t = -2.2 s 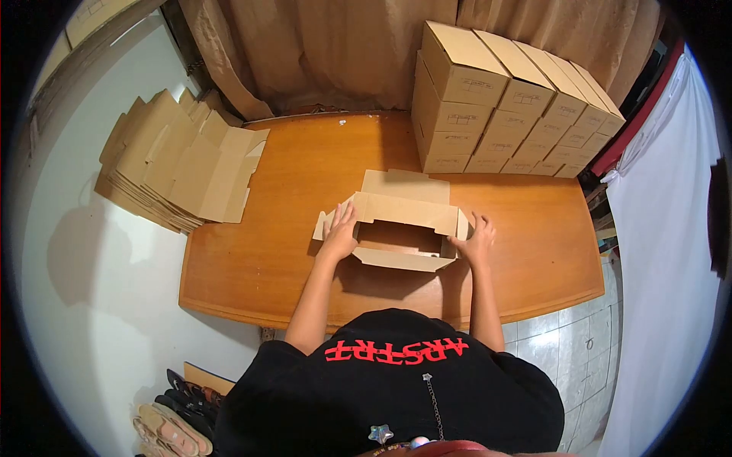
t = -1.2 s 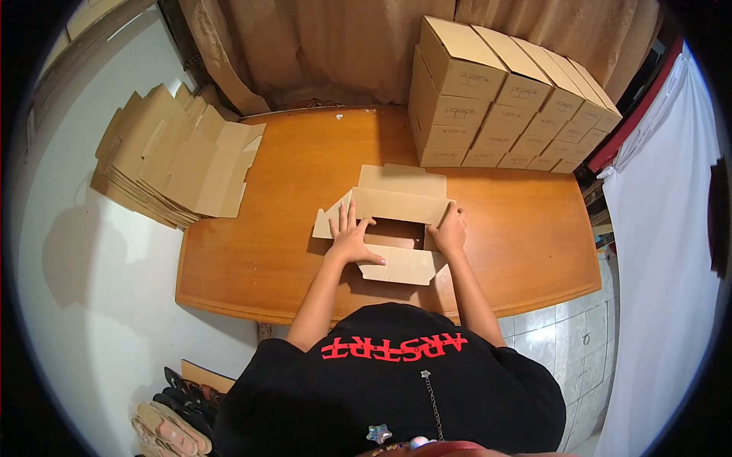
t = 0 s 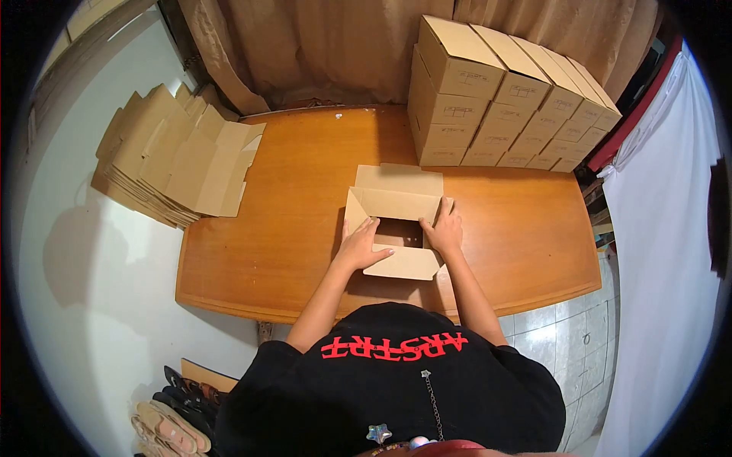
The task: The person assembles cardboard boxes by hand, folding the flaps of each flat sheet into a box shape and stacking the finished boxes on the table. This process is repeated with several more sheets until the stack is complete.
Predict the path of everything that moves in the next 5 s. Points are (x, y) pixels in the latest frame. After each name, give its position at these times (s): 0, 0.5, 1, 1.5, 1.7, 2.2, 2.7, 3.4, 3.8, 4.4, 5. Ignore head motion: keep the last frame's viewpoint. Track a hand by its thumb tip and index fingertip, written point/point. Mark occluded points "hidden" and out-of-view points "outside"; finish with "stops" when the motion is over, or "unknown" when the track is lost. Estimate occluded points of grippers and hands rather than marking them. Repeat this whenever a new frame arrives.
brown cardboard box: (398, 231) (398, 229) (397, 219) (397, 219) (396, 219) (365, 178) (353, 213) (364, 219) (371, 218) (380, 220) (380, 219)
left hand: (391, 254)/(374, 220) (365, 277)/(362, 234) (365, 221)/(349, 205) (362, 227)/(343, 215) (356, 233)/(345, 224) (367, 214)/(328, 182) (405, 254)/(416, 238) (329, 237)/(307, 219) (336, 226)/(318, 211) (357, 240)/(326, 214) (359, 247)/(334, 226)
right hand: (422, 220)/(447, 197) (439, 204)/(450, 195) (428, 219)/(450, 199) (430, 220)/(454, 200) (432, 214)/(456, 197) (422, 207)/(436, 193) (418, 206)/(427, 206) (414, 202)/(424, 195) (429, 181)/(429, 174) (419, 237)/(426, 220) (413, 242)/(423, 225)

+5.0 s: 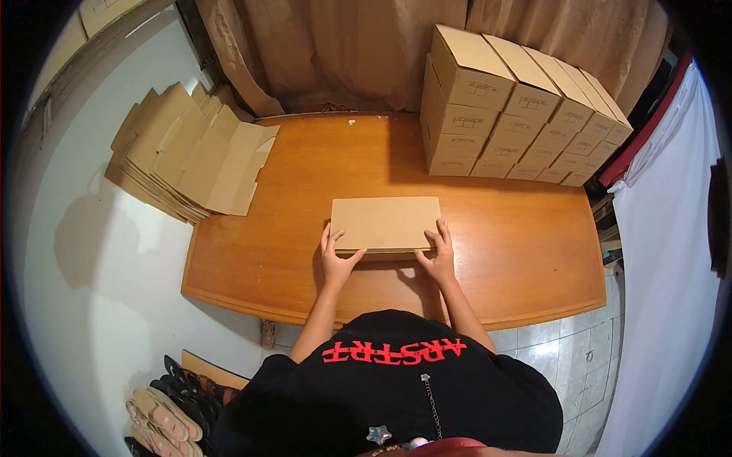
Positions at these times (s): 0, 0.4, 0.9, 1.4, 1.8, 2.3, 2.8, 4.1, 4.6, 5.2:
brown cardboard box: (385, 226) (371, 230) (378, 193) (389, 151) (403, 138) stops
brown cardboard box: hidden hidden hidden hidden hidden (230, 163) (230, 163) (231, 175) (304, 195) (382, 241)
left hand: (363, 252)/(340, 230) (371, 246)/(335, 241) (362, 209)/(346, 200) (376, 186)/(374, 163) (389, 168)/(388, 147) (392, 162)/(391, 141) (338, 189)/(326, 174) (210, 212)/(212, 211) (213, 213)/(225, 208) (327, 196)/(327, 190)
right hand: (417, 251)/(427, 233) (408, 290)/(412, 268) (404, 263)/(411, 237) (395, 234)/(402, 210) (406, 221)/(414, 202) (403, 222)/(411, 203) (390, 224)/(400, 205) (351, 227)/(353, 211) (387, 180)/(405, 155) (460, 242)/(456, 232)

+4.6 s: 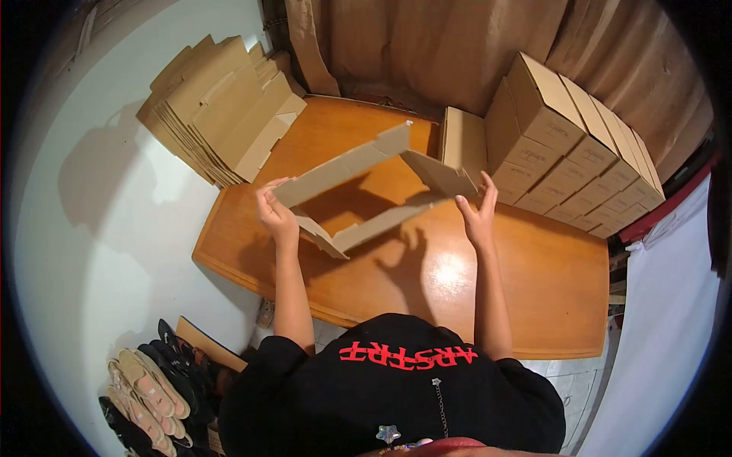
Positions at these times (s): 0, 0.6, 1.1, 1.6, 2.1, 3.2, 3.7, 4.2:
brown cardboard box: (372, 192) (435, 255) (461, 267) (476, 268) (474, 269) (474, 265) (473, 274) (474, 276)
left hand: (268, 189)/(281, 185) (392, 198)/(390, 191) (423, 253)/(418, 244) (426, 255)/(414, 245) (435, 291)/(420, 243) (429, 271)/(414, 233) (432, 297)/(416, 236) (434, 291)/(432, 236)
right hand: (458, 197)/(479, 177) (504, 271)/(503, 261) (522, 286)/(521, 276) (522, 287)/(530, 284) (511, 289)/(518, 278) (513, 287)/(527, 272) (519, 272)/(531, 247) (510, 293)/(522, 272)

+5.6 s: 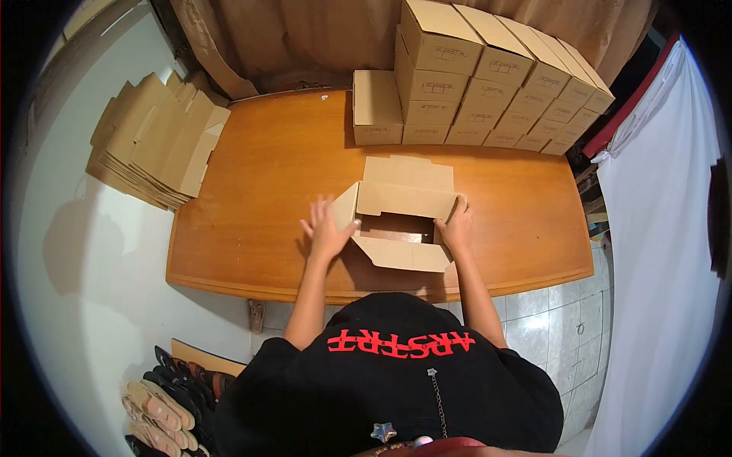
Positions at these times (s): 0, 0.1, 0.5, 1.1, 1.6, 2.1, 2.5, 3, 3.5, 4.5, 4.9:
brown cardboard box: (403, 219) (402, 220) (407, 220) (408, 216) (411, 212) (411, 210) (409, 206) (366, 164) (359, 198) (364, 202) (361, 209)
left hand: (360, 225)/(329, 198) (339, 212)/(315, 199) (389, 237)/(379, 211) (375, 273)/(376, 230) (379, 214)/(364, 196) (381, 217)/(364, 196) (367, 221)/(353, 209) (373, 212)/(330, 183) (403, 252)/(415, 238) (336, 229)/(317, 215) (337, 234)/(309, 218)
right hand: (439, 220)/(461, 195) (438, 221)/(461, 196) (435, 218)/(461, 196) (455, 204)/(462, 196) (452, 214)/(460, 202) (440, 223)/(458, 204) (449, 214)/(471, 201) (431, 205)/(442, 193) (414, 205)/(427, 204) (430, 166)/(425, 161) (406, 218)/(411, 208)

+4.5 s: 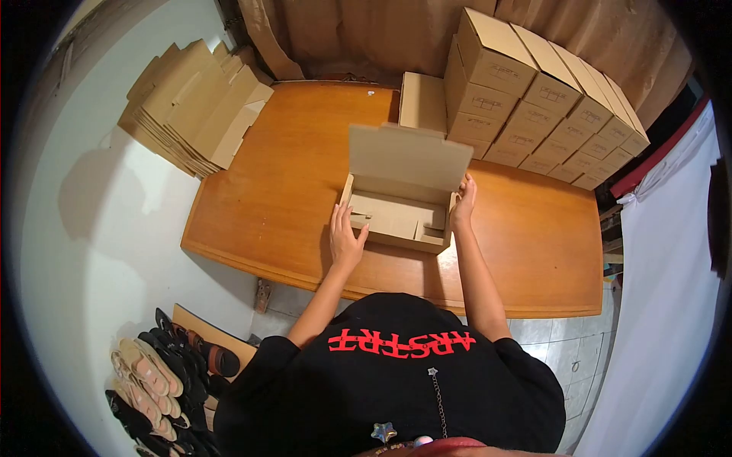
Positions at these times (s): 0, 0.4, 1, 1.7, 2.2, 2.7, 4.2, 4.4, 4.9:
brown cardboard box: (400, 203) (396, 210) (398, 205) (363, 201) (351, 152) (428, 89) (423, 93) stops
left hand: (367, 225)/(350, 208) (367, 230)/(342, 210) (370, 222)/(343, 201) (330, 189)/(304, 185) (360, 191)/(335, 170) (407, 116)/(398, 92) (248, 158)/(235, 153) (201, 138)/(185, 136) (185, 129)/(167, 130)
right hand: (468, 180)/(464, 174) (438, 226)/(445, 217) (424, 238)/(436, 219) (393, 248)/(408, 220) (371, 203)/(392, 170) (418, 122)/(438, 104) (300, 198)/(302, 178) (264, 179)/(265, 161) (240, 175)/(240, 160)

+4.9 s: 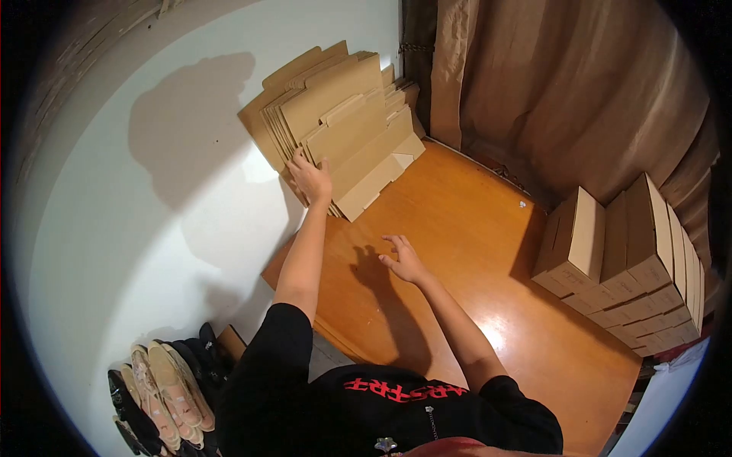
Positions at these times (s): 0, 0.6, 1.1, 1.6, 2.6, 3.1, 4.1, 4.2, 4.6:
stack of flat cardboard sheets: (332, 129) (332, 129) (329, 131) (332, 135) (362, 186) (364, 191) (356, 194) stops
flat cardboard sheet: (364, 158) (364, 158) (364, 158) (373, 167) (411, 208) (416, 203) (429, 217) (435, 220) (443, 237)
left hand: (326, 161)/(302, 151) (327, 179)/(288, 192) (325, 183)/(295, 194) (334, 187)/(318, 190) (381, 246)/(366, 246) (364, 260)/(337, 264) (422, 268)/(410, 258) (433, 276)/(415, 261) (461, 311)/(447, 286)
right hand: (381, 258)/(385, 237) (392, 254)/(396, 237) (384, 245)/(387, 230) (371, 230)/(376, 212) (395, 266)/(401, 232) (414, 248)/(422, 222) (453, 270)/(459, 259) (456, 273)/(465, 259) (466, 287)/(478, 266)

